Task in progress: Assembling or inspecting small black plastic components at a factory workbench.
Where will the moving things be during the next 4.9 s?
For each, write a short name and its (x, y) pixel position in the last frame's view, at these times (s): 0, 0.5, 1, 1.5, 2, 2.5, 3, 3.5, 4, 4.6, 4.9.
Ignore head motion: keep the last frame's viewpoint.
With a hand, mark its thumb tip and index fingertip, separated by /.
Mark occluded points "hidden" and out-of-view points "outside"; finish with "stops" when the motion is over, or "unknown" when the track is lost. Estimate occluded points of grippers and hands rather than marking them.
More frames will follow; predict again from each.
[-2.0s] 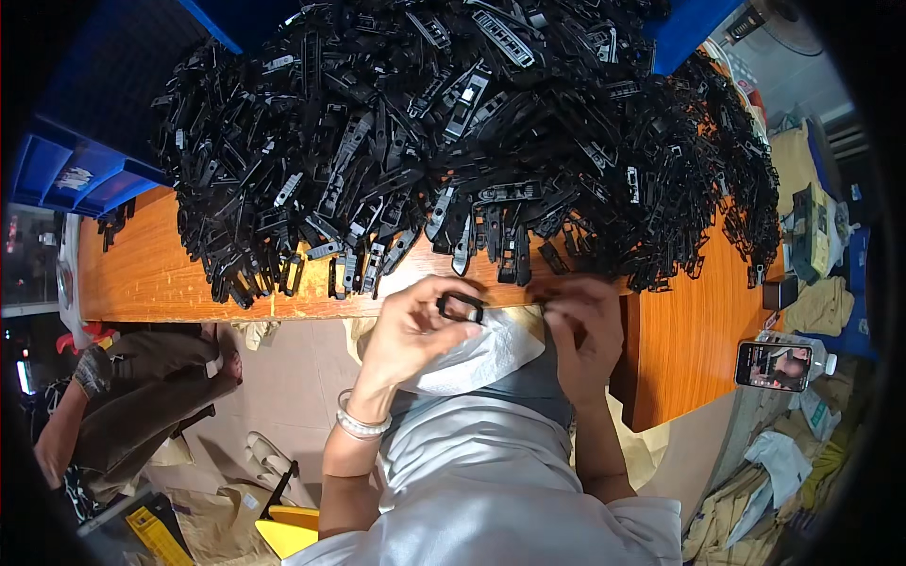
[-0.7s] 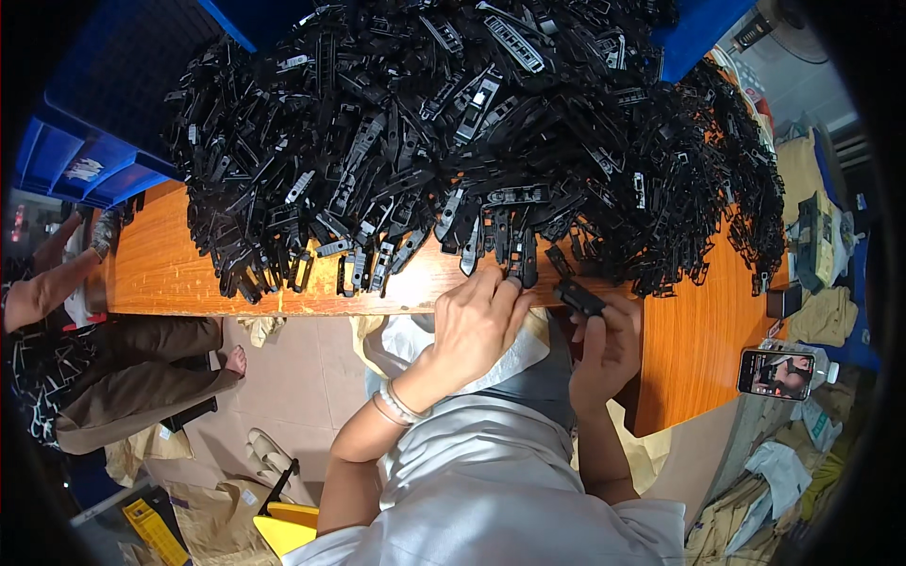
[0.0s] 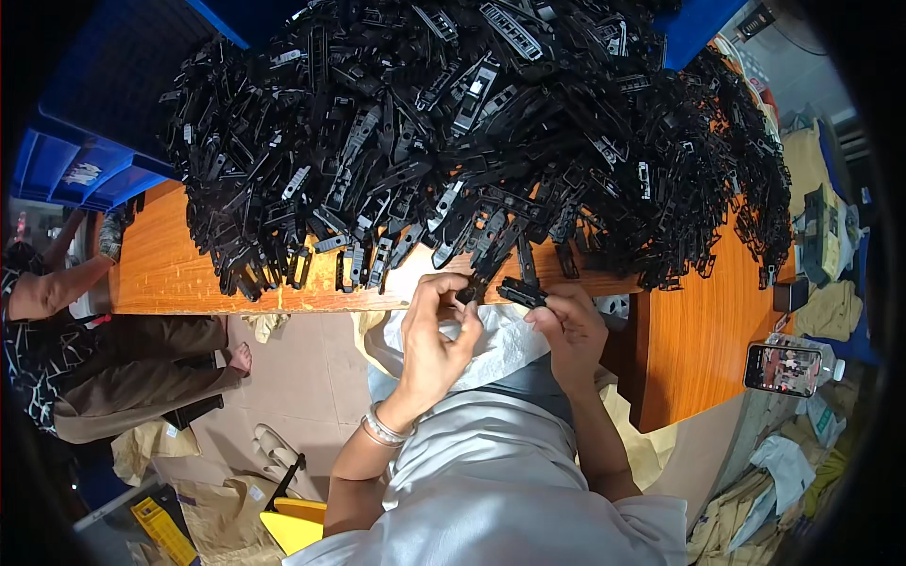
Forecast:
black plastic buckle frame: (521, 293) (520, 289) (517, 269) (489, 319) (482, 321) (507, 309) (497, 316) (484, 330) hidden hidden hidden
black plastic buckle frame: (345, 272) (345, 272) (345, 272) (345, 272) (345, 272) (345, 272) (345, 272) (345, 272) (341, 271) (398, 293) (486, 320)
black plastic lever plate: (481, 276) (482, 303) (465, 299) (484, 304) hidden hidden hidden hidden hidden hidden hidden
black plastic cover with metal insert: (474, 96) (474, 96) (474, 96) (474, 96) (474, 96) (464, 83) (489, 292) (483, 318) hidden hidden hidden
left hand: (470, 308)/(463, 288) (452, 309)/(453, 292) (461, 320)/(454, 299) (462, 313)/(472, 326) (494, 335)/(489, 326) (466, 85)/(445, 82) (487, 330)/(484, 289) (482, 351)/(479, 304) (340, 286)/(335, 277) (388, 313)/(370, 289) (490, 340)/(494, 297)
right hand: (540, 312)/(539, 305) (536, 308)/(535, 301) (534, 291)/(532, 283) (510, 331)/(509, 323) (514, 334)/(506, 311) (532, 319)/(524, 302) (521, 328)/(522, 304) (509, 330)/(511, 298) (509, 328)/(506, 314) (583, 283)/(586, 272) (524, 319)/(522, 311)

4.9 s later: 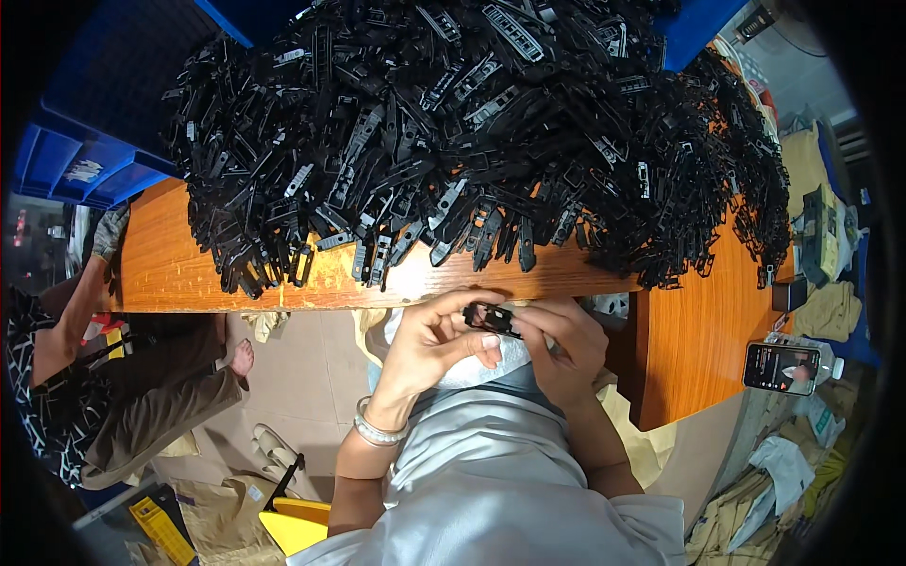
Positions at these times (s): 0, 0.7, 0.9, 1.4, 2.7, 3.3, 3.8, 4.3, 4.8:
black plastic buckle frame: (488, 317) (569, 274) (576, 273) (532, 279) (528, 284) (515, 280) (493, 310) (446, 311) hidden
black plastic cover with metal insert: hidden hidden hidden hidden (431, 87) (492, 259) (488, 297) hidden hidden
left hand: (492, 337)/(496, 295) (503, 239)/(507, 214) (498, 231)/(505, 211) (498, 292)/(503, 282) (414, 122)/(408, 114) (468, 288)/(483, 243) (489, 332)/(486, 286) (367, 261)/(354, 263) (372, 283)/(357, 282)
right hand: (525, 317)/(524, 308) (581, 297)/(573, 280) (585, 296)/(580, 281) (557, 282)/(549, 285) (553, 292)/(544, 279) (543, 290)/(547, 261) (519, 316)/(518, 280) (491, 335)/(482, 318) (569, 239)/(579, 217)

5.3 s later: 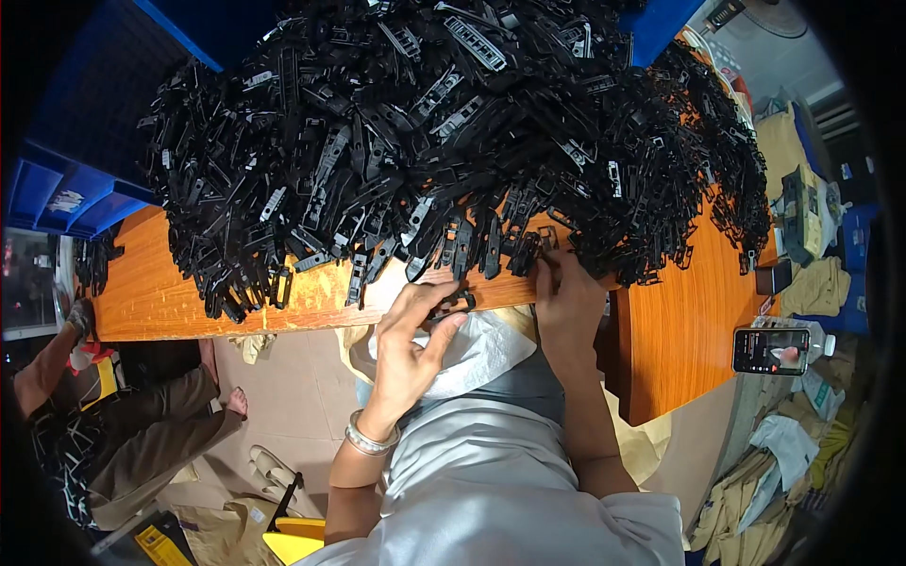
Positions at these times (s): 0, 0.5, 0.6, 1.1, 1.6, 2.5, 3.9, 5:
black plastic buckle frame: (452, 304) (447, 321) (457, 330) (472, 323) (531, 293) (517, 290) (517, 273) (522, 294)
black plastic lever plate: hidden hidden hidden hidden hidden (354, 194) (488, 264) hidden
black slotted buckle insert: (545, 243) (489, 324) (482, 337) hidden hidden hidden hidden hidden
left hand: (462, 319)/(450, 292) (431, 318)/(459, 286) (437, 308)/(477, 294) (459, 293)/(475, 279) (465, 270)/(450, 269) (355, 205)/(343, 191) (504, 270)/(499, 255) (390, 103)/(384, 98)
right hand: (547, 264)/(551, 252) (516, 320)/(508, 312) (513, 324)/(501, 319) (480, 349)/(483, 327) (548, 300)/(546, 293) (535, 304)/(529, 292) (525, 293)/(521, 269) (548, 304)/(542, 289)

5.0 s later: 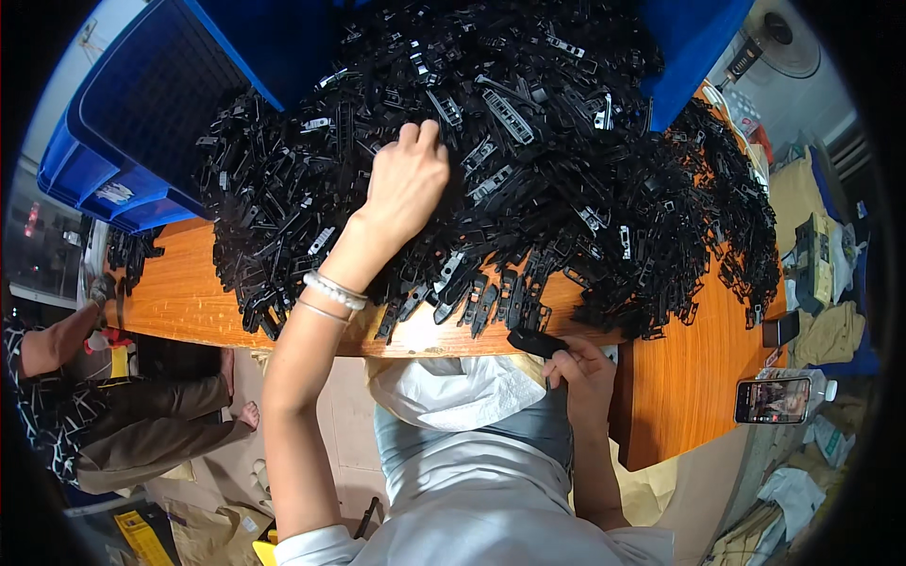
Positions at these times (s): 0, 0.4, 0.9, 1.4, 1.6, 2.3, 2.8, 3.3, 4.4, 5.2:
black plastic buckle frame: (537, 342) (533, 339) (496, 336) (500, 324) (489, 336) (467, 383) hidden hidden hidden hidden
black plastic buckle frame: hidden hidden hidden hidden hidden hidden (352, 311) (449, 345) (533, 361) (521, 359)
black plastic cover with metal insert: hidden (427, 169) (451, 284) (495, 303) (486, 316) hidden hidden hidden hidden hidden
left hand: (433, 161)/(428, 156) (412, 181)/(406, 168) (443, 280)/(468, 248) (467, 332)/(478, 304) (479, 353)/(479, 308) (357, 313)/(353, 297) (358, 323)/(344, 319) (452, 364)/(450, 323) (529, 376)/(528, 349) (512, 367)/(521, 341)
right hand: (559, 353)/(555, 339) (553, 349)/(550, 334) (526, 339)/(523, 311) (523, 337)/(527, 312) (523, 342)/(518, 309) (488, 384)/(482, 367) (525, 364)/(523, 354) (533, 331)/(545, 300) (556, 335)/(550, 324) (545, 371)/(542, 356)

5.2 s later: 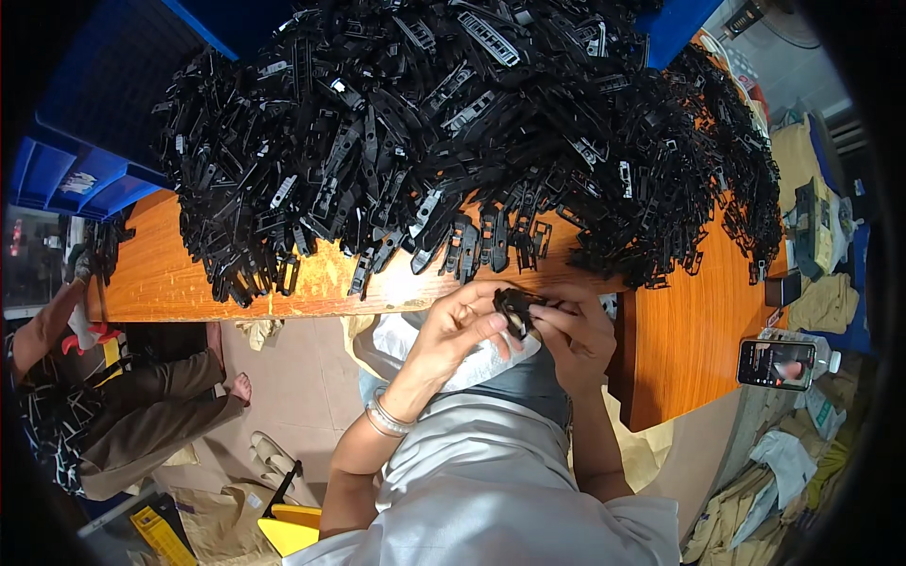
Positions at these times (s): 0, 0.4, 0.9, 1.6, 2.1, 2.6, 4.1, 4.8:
black plastic buckle frame: (512, 311) (527, 314) (533, 294) (528, 288) (505, 307) (490, 315) (485, 321) (500, 309)
black plastic lever plate: hidden (468, 251) (464, 243) (466, 274) (471, 310) hidden hidden hidden
left hand: (503, 321)/(510, 290) (504, 332)/(503, 295) (472, 273)/(465, 264) (449, 294)/(441, 285) (468, 324)/(460, 302) (466, 320)/(482, 303) (502, 332)/(502, 326) (430, 133)/(436, 124)
right hand: (539, 323)/(535, 307) (532, 334)/(526, 320) (548, 314)/(542, 307) (542, 305)/(534, 303) (531, 307)/(519, 309) (520, 312)/(511, 317) (510, 332)/(513, 317) (522, 311)/(515, 297)

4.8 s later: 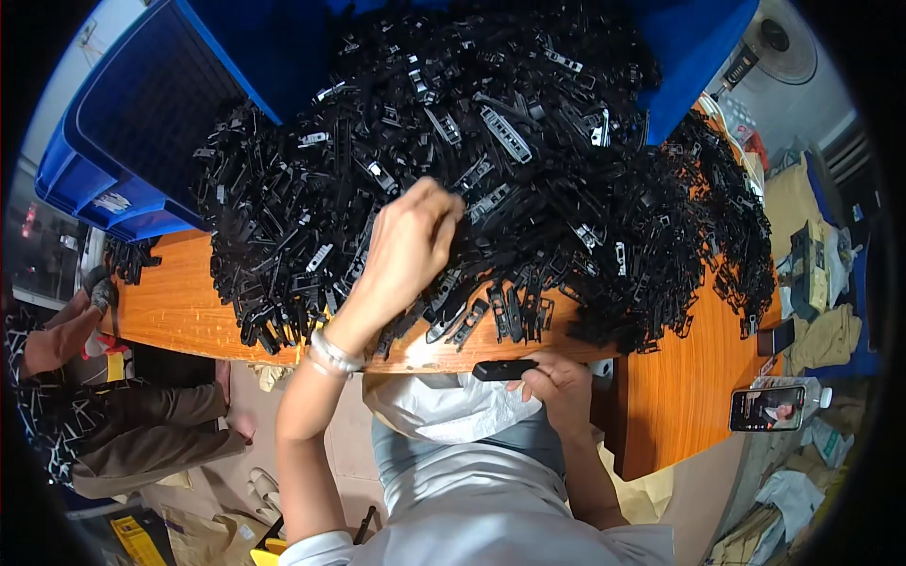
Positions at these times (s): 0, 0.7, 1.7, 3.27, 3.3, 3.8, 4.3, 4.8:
black plastic buckle frame: (505, 371) (507, 371) (490, 385) hidden hidden hidden hidden hidden
black plastic buckle frame: hidden hidden hidden (484, 366) (485, 367) (527, 372) (555, 348) (544, 347)
black plastic cover with metal insert: hidden (475, 259) (491, 371) hidden hidden hidden hidden hidden
black plastic lever plate: hidden hidden hidden (504, 316) (504, 316) (504, 316) (508, 290) (528, 335)
left hand: (451, 217)/(457, 209) (463, 266)/(477, 233) (483, 402)/(489, 361) (480, 384)/(473, 343) (481, 385)/(474, 345) (516, 378)/(518, 353) (521, 311)/(512, 308) (506, 330)/(514, 345)
right hand: (525, 373)/(519, 360) (526, 376)/(522, 358) (509, 387)/(512, 358) (512, 365)/(511, 357) (510, 365)/(508, 357) (533, 375)/(538, 364) (566, 360)/(570, 351) (561, 357)/(561, 348)

